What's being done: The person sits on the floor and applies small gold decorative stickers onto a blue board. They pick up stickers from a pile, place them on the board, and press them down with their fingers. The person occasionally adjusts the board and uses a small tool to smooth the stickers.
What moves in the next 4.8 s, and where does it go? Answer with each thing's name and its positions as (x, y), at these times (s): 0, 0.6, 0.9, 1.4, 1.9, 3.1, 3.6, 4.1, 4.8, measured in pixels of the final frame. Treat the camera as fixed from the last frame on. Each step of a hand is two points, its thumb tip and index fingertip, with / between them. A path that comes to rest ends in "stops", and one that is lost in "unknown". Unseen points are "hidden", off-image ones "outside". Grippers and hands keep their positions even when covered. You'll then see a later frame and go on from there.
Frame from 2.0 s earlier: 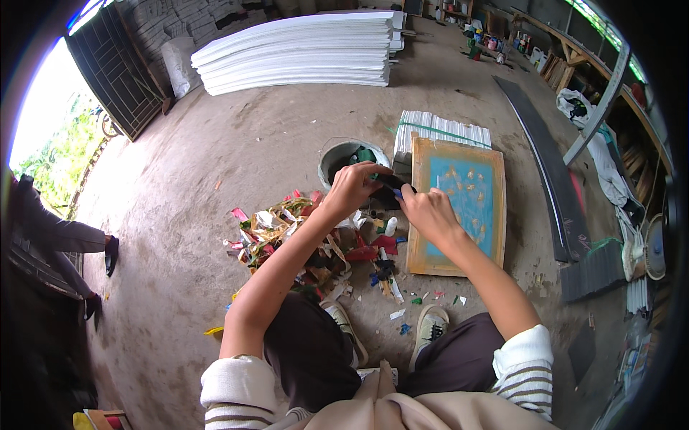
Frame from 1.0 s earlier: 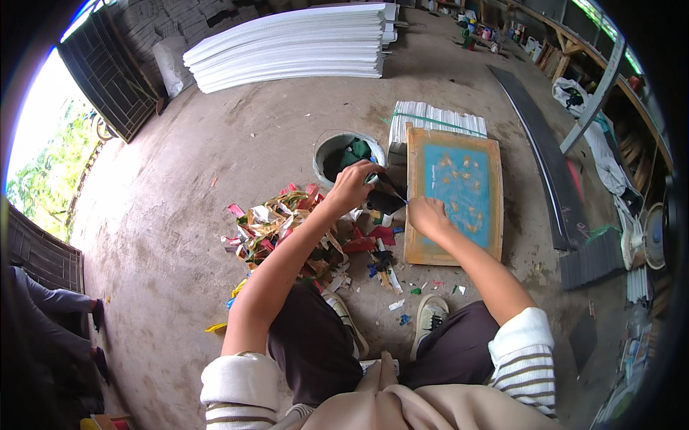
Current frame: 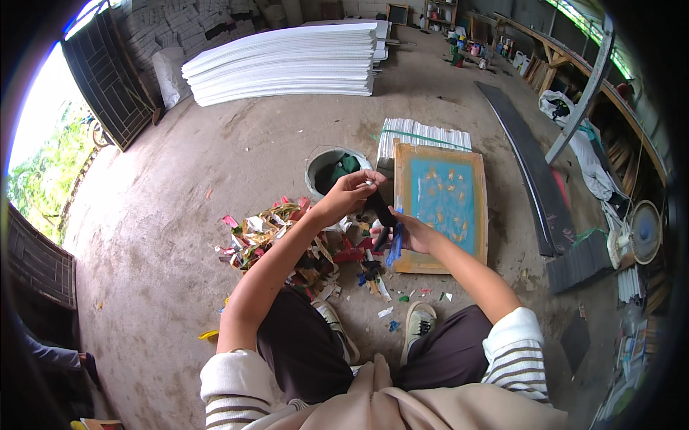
blue utility knife: (396, 239) (410, 197) (412, 193) (419, 178) (390, 199) (394, 215) (407, 210) (439, 199) (433, 203)
black cloth piece: (380, 209) (387, 212) (389, 207) (384, 208) (371, 181) (354, 172) (393, 197) (418, 185) (403, 192)
left hand: (376, 187)/(381, 184) (382, 218)/(378, 197) (391, 218)/(385, 191) (383, 211)/(394, 201) (371, 192)/(383, 171) (359, 174)/(357, 167) (395, 204)/(385, 196) (416, 187)/(411, 188) (400, 170)/(392, 184)
right hand: (392, 206)/(383, 221) (396, 203)/(405, 194) (397, 197)/(407, 190) (407, 185)/(415, 185) (386, 202)/(398, 208) (386, 211)/(395, 218) (400, 187)/(402, 195) (429, 181)/(435, 184) (416, 182)/(428, 189)

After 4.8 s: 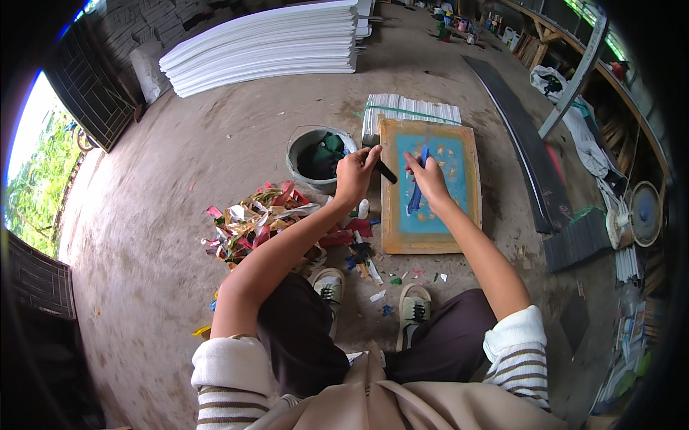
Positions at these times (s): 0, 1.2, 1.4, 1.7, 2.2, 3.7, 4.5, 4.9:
blue utility knife: (419, 181) (406, 177) (403, 177) (394, 170) (386, 176) (374, 218) (377, 248) (377, 248)
black cloth piece: (384, 171) (386, 175) (382, 174) (366, 162) (371, 168) (346, 205) (367, 205) (413, 223)
left hand: (380, 148)/(373, 163) (380, 172)/(373, 160) (375, 166)/(379, 161) (367, 164)/(369, 152) (371, 174)/(376, 160) (338, 210)/(349, 191) (361, 235)/(371, 207) (394, 246)/(407, 230)
right hand: (399, 160)/(412, 166) (392, 168)/(401, 170) (391, 171)/(397, 170) (393, 175)/(399, 171) (392, 182)/(399, 179) (379, 227)/(381, 227) (373, 203)/(367, 204) (411, 220)/(407, 221)

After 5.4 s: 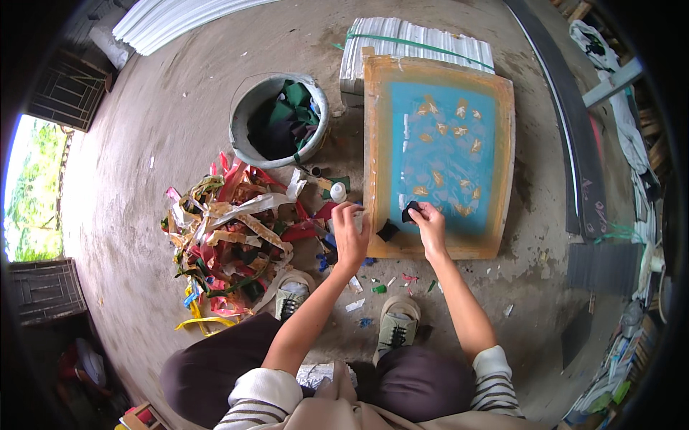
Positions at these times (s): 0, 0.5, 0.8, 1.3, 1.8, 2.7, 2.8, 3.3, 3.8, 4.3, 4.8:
black cloth piece: (410, 212) (400, 201) (414, 193) (432, 201) (428, 191) (470, 143) (479, 119) (492, 129) (478, 189) (471, 220) (473, 229)
small white plastic bottle: (338, 192) (331, 194) (386, 195) (424, 201) (345, 184) stops
left hand: (367, 218)/(358, 207) (341, 198)/(330, 188) (389, 208)/(381, 187) (419, 213)/(414, 193) (358, 185)/(345, 174) (381, 188)/(378, 167) (388, 184)/(387, 164) (388, 185)/(390, 172) (382, 187)/(386, 176) stops
right hand: (409, 209)/(410, 205) (399, 198)/(398, 193) (414, 190)/(413, 186) (436, 197)/(431, 194) (434, 186)/(428, 183) (453, 165)/(462, 144) (457, 140)/(472, 121) (468, 150)/(481, 133) (464, 202)/(468, 182) (456, 235)/(462, 213) (460, 243)/(465, 223)

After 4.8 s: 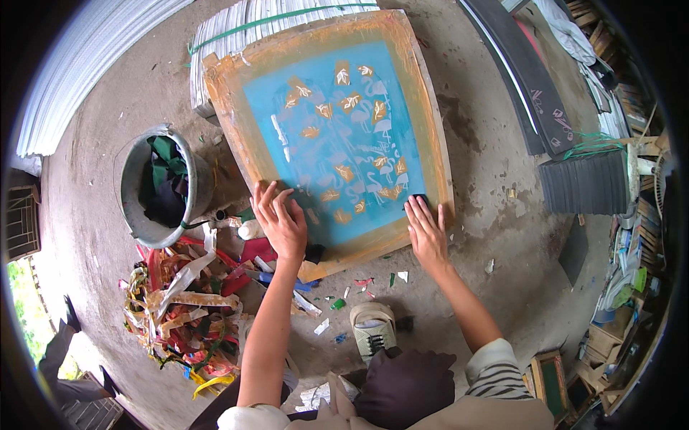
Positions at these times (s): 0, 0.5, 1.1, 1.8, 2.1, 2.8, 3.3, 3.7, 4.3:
black cloth piece: (419, 201) (399, 162) (375, 221) (387, 175) (382, 165) (348, 102) (340, 53) (380, 190) (381, 202)
left hand: (291, 203)/(288, 191) (289, 201)/(287, 191) (294, 205)/(290, 193) (301, 201)/(292, 190) (306, 200)/(294, 188) (307, 200)/(289, 180) (313, 199)/(299, 181) (305, 207)/(293, 187) (301, 205)/(293, 187)
right hand: (409, 222)/(406, 198) (389, 186)/(390, 159) (378, 234)/(369, 216) (377, 211)/(369, 191) (376, 198)/(369, 176) (346, 134)/(344, 106) (329, 90)/(325, 64) (375, 205)/(366, 183) (377, 221)/(368, 200)

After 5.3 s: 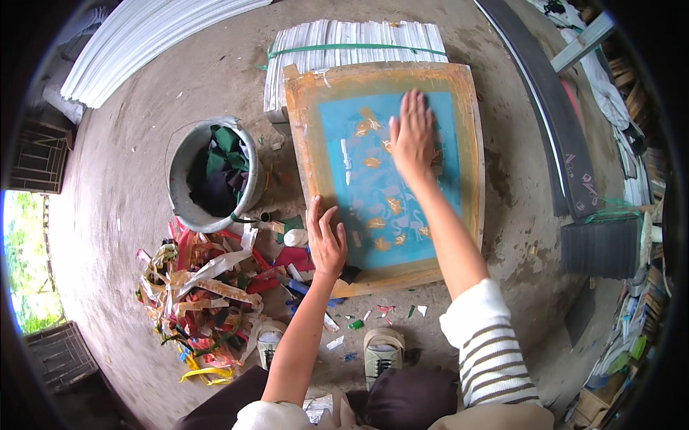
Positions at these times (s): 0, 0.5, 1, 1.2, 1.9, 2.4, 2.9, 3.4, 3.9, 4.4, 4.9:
black cloth piece: (416, 98) (397, 108) (362, 142) (371, 111) (363, 232) (386, 167) (426, 142) (434, 191) (392, 199) (470, 178) (471, 122)
left hand: (338, 224)/(333, 207) (336, 222)/(330, 207) (330, 223)/(324, 209) (330, 221)/(323, 204) (315, 224)/(319, 206) (351, 218)/(341, 190) (346, 222)/(344, 195) (348, 221)/(341, 195) (347, 221)/(336, 194) (304, 158)/(291, 167) (302, 167)/(299, 173)
right hand: (393, 123)/(408, 98) (377, 144)/(377, 121) (364, 163)/(358, 139) (361, 140)/(361, 116) (361, 249)/(352, 231) (380, 193)/(380, 169) (405, 168)/(418, 145) (414, 217)/(418, 195) (385, 224)/(389, 201) (447, 195)/(463, 176) (448, 145)/(467, 119)

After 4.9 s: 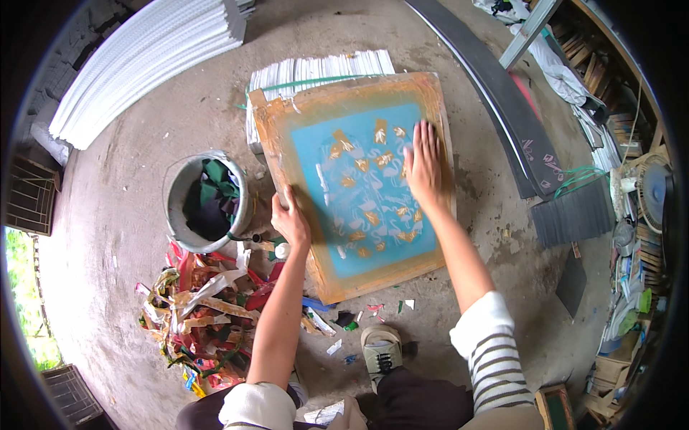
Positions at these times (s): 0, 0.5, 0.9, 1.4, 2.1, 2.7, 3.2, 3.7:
wooden screen-printing frame with blue mesh: (360, 187) (398, 235) (431, 287) (428, 315) (434, 319) (435, 322) (437, 314) (425, 306)
black cloth piece: (425, 127) hidden hidden hidden (389, 276) (348, 269) (319, 234) (500, 192)
left hand: (289, 186)/(287, 193) (287, 247)/(276, 229) (256, 247)/(252, 219) (222, 260)/(258, 220) (233, 265)/(263, 237) (239, 267)/(271, 232) (233, 256)/(269, 221) (228, 239)/(252, 206)
right hand: (409, 150)/(422, 126) (519, 124)/(526, 97) (576, 194)/(574, 178) (457, 241)/(482, 195) (412, 281)/(382, 275) (386, 289)/(342, 294) (359, 263)/(333, 242) (504, 212)/(492, 190)

